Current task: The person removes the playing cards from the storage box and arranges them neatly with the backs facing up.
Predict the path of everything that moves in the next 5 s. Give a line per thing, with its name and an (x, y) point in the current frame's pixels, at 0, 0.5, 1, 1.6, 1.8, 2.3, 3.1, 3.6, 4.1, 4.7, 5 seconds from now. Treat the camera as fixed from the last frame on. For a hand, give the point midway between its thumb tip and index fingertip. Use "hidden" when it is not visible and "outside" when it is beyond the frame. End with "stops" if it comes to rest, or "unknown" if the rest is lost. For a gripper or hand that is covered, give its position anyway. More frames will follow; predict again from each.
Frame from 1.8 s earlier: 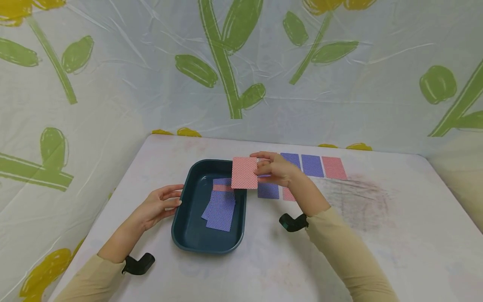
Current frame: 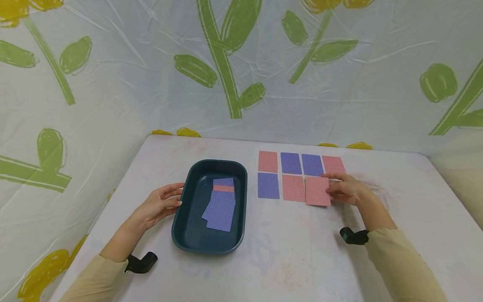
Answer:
blue-backed playing card: (220, 215) (220, 215) (220, 215) (220, 215) (220, 215) (220, 215) (220, 215) (212, 207) (208, 193) (207, 196) (209, 197)
blue-backed playing card: (210, 211) (210, 211) (210, 211) (210, 211) (210, 211) (210, 211) (210, 211) (202, 204) (200, 195) stops
right hand: (330, 183) (328, 185) (327, 181) (283, 164) (266, 163) (233, 169) (223, 195) (221, 197) (216, 182) stops

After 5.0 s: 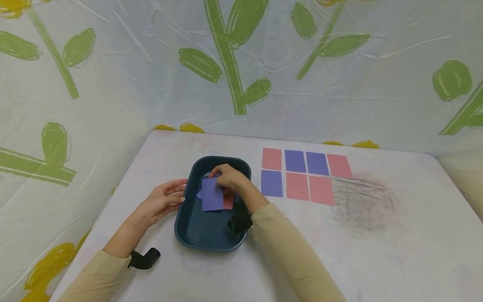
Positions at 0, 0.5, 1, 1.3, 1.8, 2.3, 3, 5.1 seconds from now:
blue-backed playing card: (213, 194) (213, 186) (226, 184) (239, 181) (267, 179) (291, 182) (319, 184) (349, 195)
right hand: (221, 182) (225, 175) (238, 171) (250, 169) (278, 167) (302, 170) (330, 172) unknown

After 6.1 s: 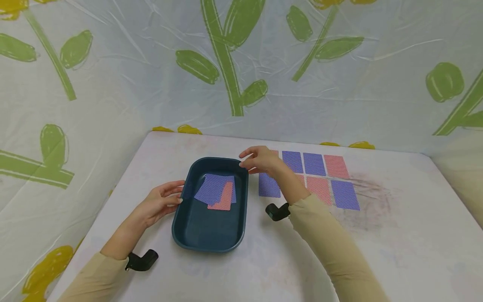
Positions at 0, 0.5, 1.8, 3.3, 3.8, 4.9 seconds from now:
blue-backed playing card: (209, 190) (209, 190) (204, 192) (207, 186) (218, 184) (255, 193)
right hand: (248, 162) (227, 163) (220, 187) (221, 176) (234, 174) (272, 184)

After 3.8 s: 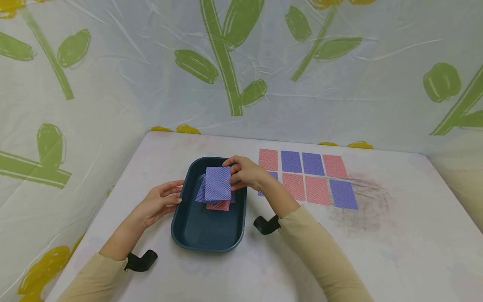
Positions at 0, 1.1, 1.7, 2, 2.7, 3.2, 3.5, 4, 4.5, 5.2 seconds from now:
blue-backed playing card: (218, 184) (255, 192) (269, 207) (270, 212) (270, 214) (271, 214) (268, 209) stops
right hand: (233, 174) (271, 183) (285, 198) (283, 204) (278, 207) (277, 206) (271, 192) (243, 171) (223, 166) (216, 184)

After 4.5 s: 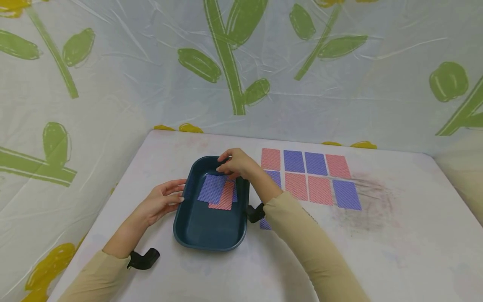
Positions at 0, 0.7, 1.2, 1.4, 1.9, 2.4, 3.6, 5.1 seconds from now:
blue-backed playing card: (211, 189) (207, 190) (203, 193) (203, 193) (203, 201) (205, 199) (230, 187) (286, 208)
right hand: (225, 166) (218, 183) (218, 187) (216, 188) (213, 191) (215, 188) (244, 176) (298, 197)

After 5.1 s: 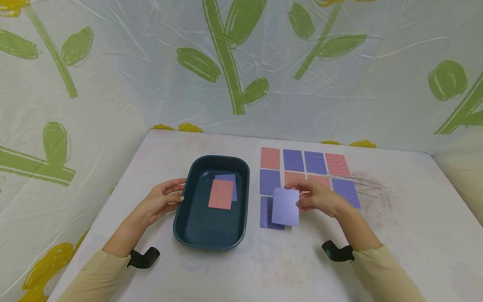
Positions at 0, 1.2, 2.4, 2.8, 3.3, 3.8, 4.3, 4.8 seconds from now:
blue-backed playing card: (285, 206) (301, 216) stops
red-backed playing card: (220, 195) (220, 195) (220, 195) (220, 195) (220, 195) (220, 195) (205, 195) (205, 195)
right hand: (298, 196) (306, 208) (267, 174) (240, 167) (227, 170) (228, 182) (218, 190) (215, 186)

